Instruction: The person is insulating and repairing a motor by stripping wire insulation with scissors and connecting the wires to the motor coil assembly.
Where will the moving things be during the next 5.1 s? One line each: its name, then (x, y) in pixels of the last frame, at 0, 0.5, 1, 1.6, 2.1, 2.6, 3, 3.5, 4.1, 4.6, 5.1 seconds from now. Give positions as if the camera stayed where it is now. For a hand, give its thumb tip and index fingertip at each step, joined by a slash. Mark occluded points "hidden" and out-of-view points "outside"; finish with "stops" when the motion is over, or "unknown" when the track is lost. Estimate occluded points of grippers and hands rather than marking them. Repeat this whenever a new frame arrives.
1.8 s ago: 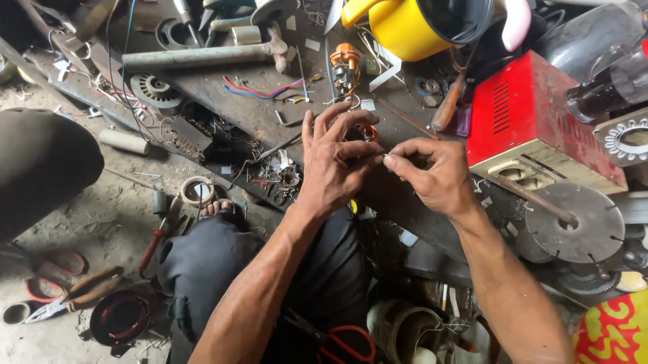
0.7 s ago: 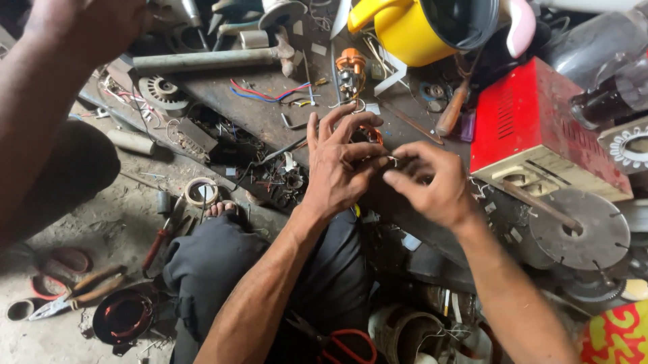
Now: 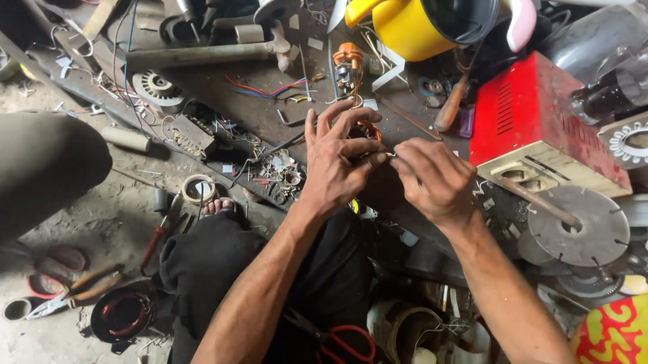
red-handled scissors: (329, 339) (329, 339) (329, 339) (329, 339) (329, 339) (329, 339) (329, 339) (350, 348) (414, 182) (438, 209) (392, 226)
right hand: (398, 152)/(397, 145) (385, 172)/(394, 150) (393, 153)/(394, 165) (396, 154)/(395, 160) (393, 155)/(395, 162) (396, 151)/(396, 153) (384, 301)/(380, 297) (354, 340)/(351, 334) (390, 175)/(409, 162) (408, 203)/(420, 199) (385, 222)/(374, 244)

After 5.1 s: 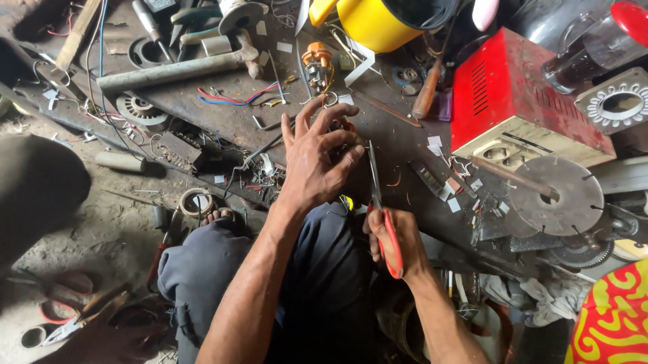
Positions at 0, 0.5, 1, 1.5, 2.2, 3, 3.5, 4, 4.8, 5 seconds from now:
red-handled scissors: (381, 214) (380, 211) (411, 197) (407, 133) (414, 174) (377, 211) (379, 207) (379, 208) (378, 209) (388, 212)
motor stator with copper coils: (339, 132) (339, 134) (339, 133) (336, 140) stops
left hand: (362, 150)/(362, 151) (361, 151)/(362, 151) (361, 151)/(362, 150) (361, 154)/(353, 141) (349, 165)/(343, 161) (344, 167)/(338, 170) stops
right hand: (373, 211)/(366, 234) (368, 209)/(368, 233) (375, 197)/(389, 197) (369, 147)/(387, 145) (384, 182)/(383, 186) (382, 209)/(366, 237) (390, 205)/(372, 238) (387, 210)/(372, 238) (391, 206)/(375, 238) (399, 208)/(380, 240)

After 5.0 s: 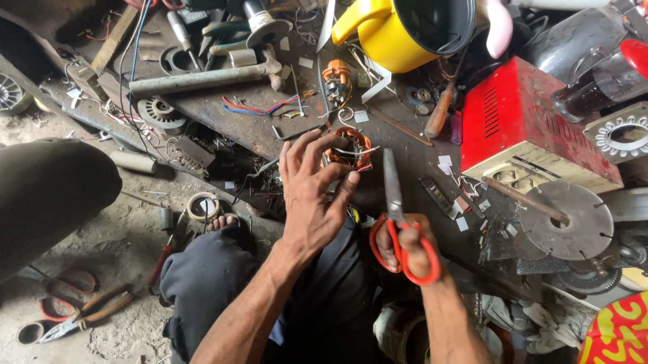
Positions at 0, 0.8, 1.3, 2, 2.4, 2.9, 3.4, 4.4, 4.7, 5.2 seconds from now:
red-handled scissors: (398, 222) (428, 207) (449, 196) (449, 196) (421, 190) (432, 183) (432, 183) (432, 183) (439, 169) (438, 178)
thin metal blade: hidden hidden hidden hidden hidden hidden hidden hidden (399, 172) (430, 262)
small red insulation sleeve: (363, 169) (295, 133) (287, 133) (326, 231) hidden hidden hidden hidden hidden hidden
left hand: (359, 174)/(354, 179) (287, 140)/(291, 149) (280, 136)/(289, 147) (321, 252)/(324, 246) (375, 349)/(378, 335) (363, 359)/(378, 348) outside/(377, 349) (309, 271)/(311, 257) (307, 272)/(310, 258) (305, 271)/(304, 257)
right hand: (409, 219)/(388, 250) (373, 152)/(373, 139) (375, 145)/(377, 151) (387, 267)/(385, 259) (420, 196)/(421, 181) (464, 239)/(467, 222) (479, 206)/(478, 186) (456, 201)/(460, 194) (414, 183)/(415, 160) (408, 255)/(386, 245)

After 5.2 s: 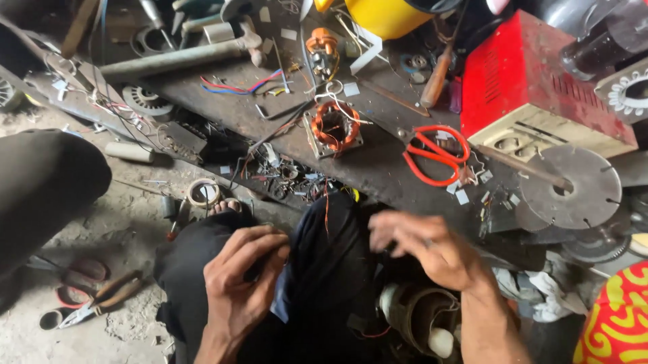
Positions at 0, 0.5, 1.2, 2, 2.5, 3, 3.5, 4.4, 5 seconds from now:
thin metal blade: (420, 241) (360, 192) (348, 189) (349, 256) (409, 213) (375, 161) (390, 173) (381, 184) (382, 185)
left hand: (288, 255)/(286, 241) (290, 193)/(292, 183) (297, 186)/(303, 173) (357, 157)/(360, 148) (362, 151)/(362, 142) (362, 150)/(365, 146) (360, 154)/(358, 150) stops
right hand: (398, 234)/(375, 225) (331, 178)/(338, 158) (336, 177)/(338, 176) (346, 245)/(337, 236) (409, 199)/(396, 194) (381, 165)/(378, 151) (393, 157)/(387, 145) (380, 159)/(375, 152) (380, 161)/(376, 148)

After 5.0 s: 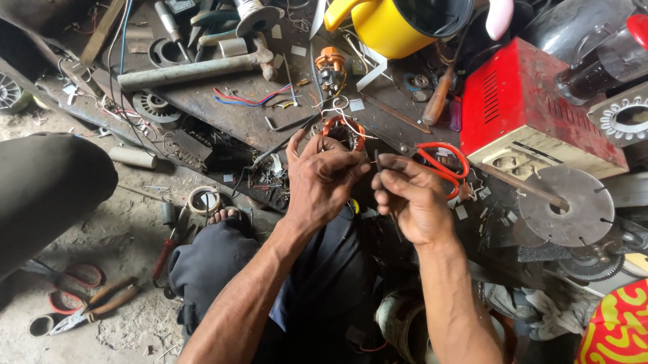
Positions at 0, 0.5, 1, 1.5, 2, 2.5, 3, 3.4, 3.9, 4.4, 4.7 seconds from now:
red-handled scissors: (433, 162) (433, 162) (433, 162) (433, 162) (433, 162) (433, 162) (433, 162) (433, 162) (428, 163) (423, 179) (413, 171)
thin metal blade: (388, 195) (388, 196) (385, 194) (385, 195) (383, 195) (387, 198) (403, 222) (418, 145) (422, 142) (425, 139) (428, 137)
short blue wire: (252, 103) (252, 103) (252, 103) (252, 103) (252, 103) (252, 103) (252, 103) (252, 103) (284, 85) (276, 86) (271, 86)
short red wire: (252, 100) (252, 100) (252, 100) (252, 100) (252, 100) (252, 100) (252, 100) (252, 100) (278, 85) (270, 91) (266, 95)
left hand: (370, 165)/(366, 165) (368, 166)/(365, 166) (368, 168)/(365, 166) (368, 168)/(366, 167) (369, 169)/(367, 167) (367, 168)/(367, 167) (368, 167)/(365, 166) (374, 171)/(371, 167) (270, 86)/(273, 76) (281, 81)/(278, 78) (266, 42)/(276, 34)
right hand: (386, 172)/(383, 160) (388, 172)/(382, 162) (385, 178)/(380, 163) (387, 173)/(380, 164) (384, 177)/(381, 162) (388, 177)/(385, 162) (398, 192)/(394, 180) (426, 156)/(419, 142) (439, 168)/(437, 151) (434, 183)/(438, 158) (429, 177)/(436, 156)

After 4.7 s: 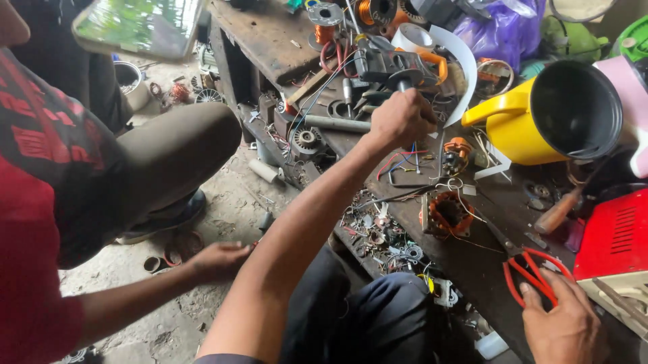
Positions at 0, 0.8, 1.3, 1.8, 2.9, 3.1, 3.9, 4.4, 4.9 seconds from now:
red-handled scissors: (524, 263) outside outside (497, 361) (431, 346) (429, 345) (398, 360) outside (408, 353)
short blue wire: (413, 157) (423, 149) (421, 274) (423, 323) (410, 318) (407, 323) (394, 316) (397, 316) (418, 230)
left hand: (426, 127)/(434, 124) (363, 108)/(367, 106) (369, 263)/(373, 253) (408, 318)/(415, 316) (406, 329)/(412, 326) (403, 332)/(409, 335) (390, 319)/(391, 329) (391, 322)/(393, 328) (419, 240)/(421, 238)
right hand: (529, 295)/(545, 277) outside (450, 332)/(473, 339) (435, 332)/(463, 341) (392, 363)/(433, 342) outside/(433, 346) (380, 359)/(376, 360) (405, 363)/(397, 359) (448, 349)/(448, 339)

